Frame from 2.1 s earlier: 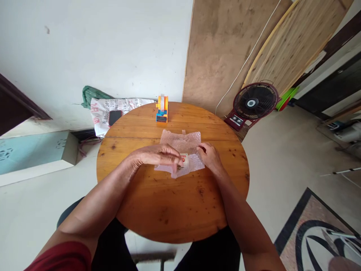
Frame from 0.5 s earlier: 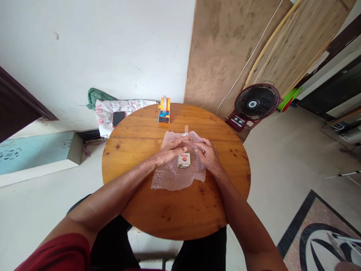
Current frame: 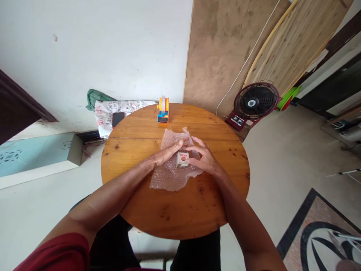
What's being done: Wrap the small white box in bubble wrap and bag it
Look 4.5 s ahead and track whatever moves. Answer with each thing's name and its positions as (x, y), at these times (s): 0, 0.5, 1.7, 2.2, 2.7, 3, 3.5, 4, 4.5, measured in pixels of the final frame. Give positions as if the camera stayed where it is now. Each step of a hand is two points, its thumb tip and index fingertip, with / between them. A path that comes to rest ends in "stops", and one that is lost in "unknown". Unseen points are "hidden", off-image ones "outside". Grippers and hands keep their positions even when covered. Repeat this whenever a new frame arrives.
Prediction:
small white box: (182, 159) (185, 159) (215, 147) stops
left hand: (183, 141)/(189, 138) (183, 141)/(189, 139) (185, 168)/(190, 155) (187, 161)/(189, 148) (180, 156)/(180, 141) (177, 156)/(179, 142) (186, 161)/(188, 147) (184, 170)/(190, 151) (183, 170)/(185, 145)
right hand: (186, 160)/(185, 149) (186, 165)/(185, 154) (181, 165)/(176, 153) (190, 151)/(189, 142) (189, 151)/(192, 141) (189, 152)/(192, 142) (190, 151)/(188, 149) (190, 151)/(191, 142) (190, 152)/(191, 143)

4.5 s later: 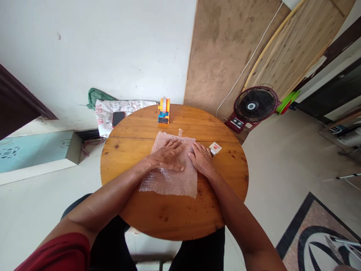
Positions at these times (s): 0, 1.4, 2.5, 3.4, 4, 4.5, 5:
small white box: (214, 149) (214, 149) (214, 149) (212, 149) (182, 171) (187, 156) (190, 151)
pink bubble wrap sheet: (172, 165) (177, 161) (177, 158) (175, 157) (172, 156) (175, 157) (178, 155)
left hand: (182, 171)/(185, 146) (183, 161)/(184, 157) (186, 168)/(191, 157) (184, 173)/(191, 155) (184, 170)/(192, 151) (179, 160)/(189, 151) (176, 153)/(182, 150)
right hand: (190, 153)/(191, 144) (194, 151)/(192, 143) (192, 152)/(190, 145) (210, 151)/(214, 140) (186, 179)/(176, 160) (186, 158)/(185, 146) (187, 154)/(191, 141)

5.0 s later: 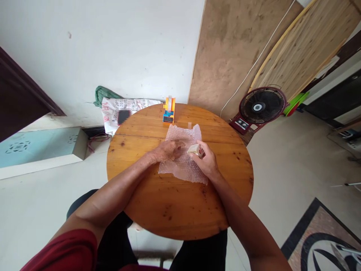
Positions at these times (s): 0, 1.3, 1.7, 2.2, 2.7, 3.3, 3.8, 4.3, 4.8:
small white box: (195, 151) (187, 153) stops
left hand: (181, 153)/(186, 150) (177, 154)/(188, 147) (177, 154)/(189, 146) (177, 154)/(188, 147) (177, 154)/(190, 145) (178, 154)/(189, 146) (177, 155)/(187, 149) (174, 164)/(179, 154) (181, 174)/(182, 172)
right hand: (191, 154)/(196, 142) (188, 160)/(187, 144) (188, 160)/(188, 144) (189, 160)/(187, 145) (198, 147)/(195, 141) (198, 146)/(196, 141) stops

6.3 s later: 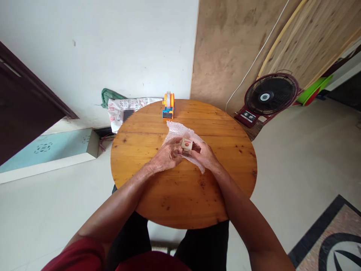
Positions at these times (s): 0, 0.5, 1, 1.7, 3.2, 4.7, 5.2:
left hand: (179, 158)/(181, 158) (184, 147)/(182, 148) (186, 145)/(183, 145) (189, 148)/(181, 147) (181, 144)/(176, 143) (175, 149)/(163, 150) (180, 147)/(173, 148)

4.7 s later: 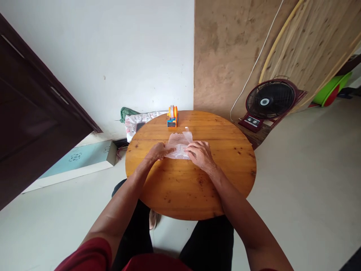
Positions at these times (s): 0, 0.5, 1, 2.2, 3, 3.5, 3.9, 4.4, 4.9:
pink bubble wrap sheet: (180, 146) (180, 145) (183, 145) (187, 142) (188, 145) (190, 145) (190, 144) (189, 142) (187, 143)
left hand: (177, 151)/(167, 153) (180, 149)/(175, 150) (181, 149)/(180, 149) (185, 152)/(187, 153) (185, 153)/(188, 152) (185, 154)/(190, 152) stops
right hand: (187, 152)/(185, 152) (187, 151)/(185, 152) (187, 152)/(185, 153) (189, 152)/(188, 152) (195, 148)/(192, 146) (197, 150)/(199, 152) (197, 149)/(199, 151) (192, 144)/(195, 146) (192, 146)/(195, 142)

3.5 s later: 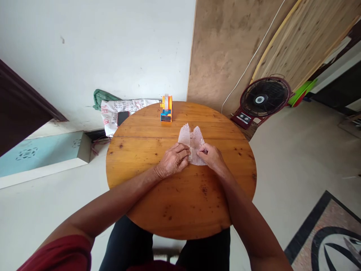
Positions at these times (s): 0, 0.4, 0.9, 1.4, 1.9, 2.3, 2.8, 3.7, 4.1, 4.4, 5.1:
right hand: (198, 152)/(200, 154) (198, 151)/(200, 153) (195, 147)/(198, 148) (197, 150)/(198, 144) (193, 162)/(189, 150) (193, 158)/(194, 151) (196, 157)/(196, 160) (190, 160)/(185, 158) (190, 167)/(185, 159) (190, 175)/(186, 163) (198, 142)/(197, 146)

